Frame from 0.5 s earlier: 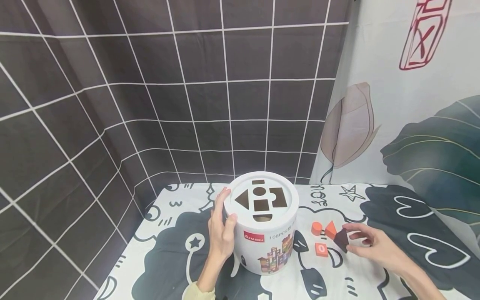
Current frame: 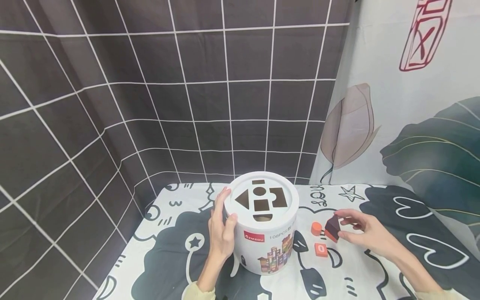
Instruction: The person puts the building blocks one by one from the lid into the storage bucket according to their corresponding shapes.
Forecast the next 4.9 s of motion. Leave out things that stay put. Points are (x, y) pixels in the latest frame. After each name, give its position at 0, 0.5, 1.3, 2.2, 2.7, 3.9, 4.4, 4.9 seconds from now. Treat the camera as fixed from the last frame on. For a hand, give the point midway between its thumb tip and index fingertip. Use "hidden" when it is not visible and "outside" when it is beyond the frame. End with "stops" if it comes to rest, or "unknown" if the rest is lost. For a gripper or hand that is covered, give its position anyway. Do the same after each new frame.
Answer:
dark purple triangular block: (333, 226) (324, 209) (297, 189) (267, 186) (255, 190) (243, 199) hidden hidden
right hand: (341, 224) (331, 208) (305, 185) (275, 185) (262, 188) (252, 195) (287, 178) (315, 192)

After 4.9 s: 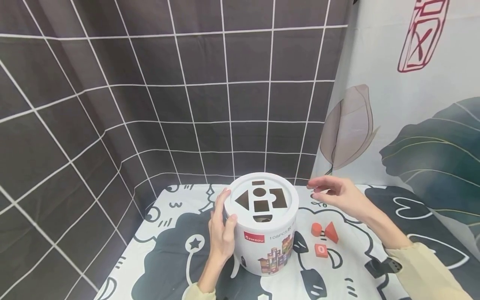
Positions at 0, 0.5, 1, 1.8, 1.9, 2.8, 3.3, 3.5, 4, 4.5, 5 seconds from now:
orange triangular block: (331, 232) (331, 232) (331, 232) (331, 232) (331, 232) (331, 232) (332, 232) (331, 232) (331, 226) (327, 209) (308, 191)
right hand: (314, 192) (333, 204) (341, 215) (343, 229) (342, 231) (338, 234) (338, 235) (338, 235) (339, 227) (335, 209) (317, 191)

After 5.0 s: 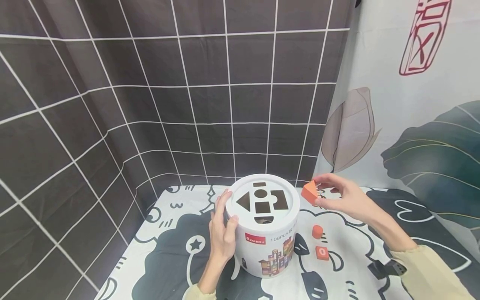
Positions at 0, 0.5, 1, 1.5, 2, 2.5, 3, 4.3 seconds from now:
orange triangular block: (310, 193) (295, 188) (281, 188) (269, 188) (256, 192) (246, 195) (244, 198) hidden
right hand: (318, 192) (303, 188) (289, 187) (277, 188) (263, 191) (254, 194) (251, 198) (326, 203)

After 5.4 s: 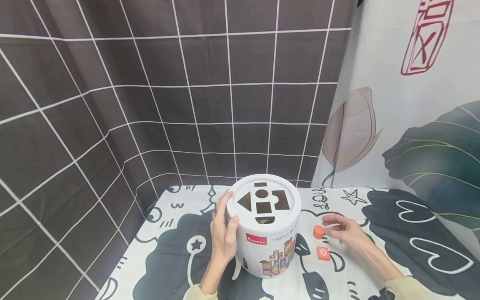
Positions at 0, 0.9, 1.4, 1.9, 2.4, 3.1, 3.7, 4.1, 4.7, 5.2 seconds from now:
orange cylinder block: (318, 232) (319, 231) (318, 231) (319, 230) (320, 219) (317, 198) (304, 184) (290, 181) (270, 184) (263, 186)
right hand: (329, 227) (324, 232) (324, 233) (325, 231) (326, 219) (323, 197) (310, 184) (296, 180) (277, 182) (269, 184)

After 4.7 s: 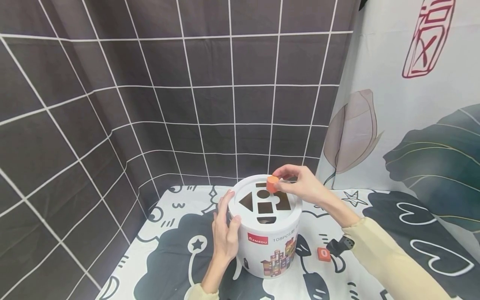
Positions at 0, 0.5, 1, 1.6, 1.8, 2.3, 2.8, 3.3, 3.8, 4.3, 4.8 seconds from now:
orange cylinder block: (272, 184) (265, 186) (264, 190) (263, 191) (265, 211) hidden hidden hidden hidden hidden hidden
right hand: (278, 183) (271, 185) (270, 188) (269, 190) (271, 189) (300, 186) (324, 206) (333, 233) (332, 248) (332, 252) (330, 255)

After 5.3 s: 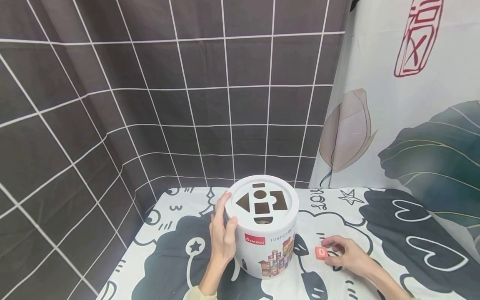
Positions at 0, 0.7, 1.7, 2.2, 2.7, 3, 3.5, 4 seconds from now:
orange cube block with white zero: (321, 253) (321, 252) (324, 225) (323, 212) (318, 196) (311, 191) (298, 190) (283, 192)
right hand: (327, 255) (327, 255) (329, 227) (329, 213) (325, 198) (317, 193) (303, 192) (291, 194)

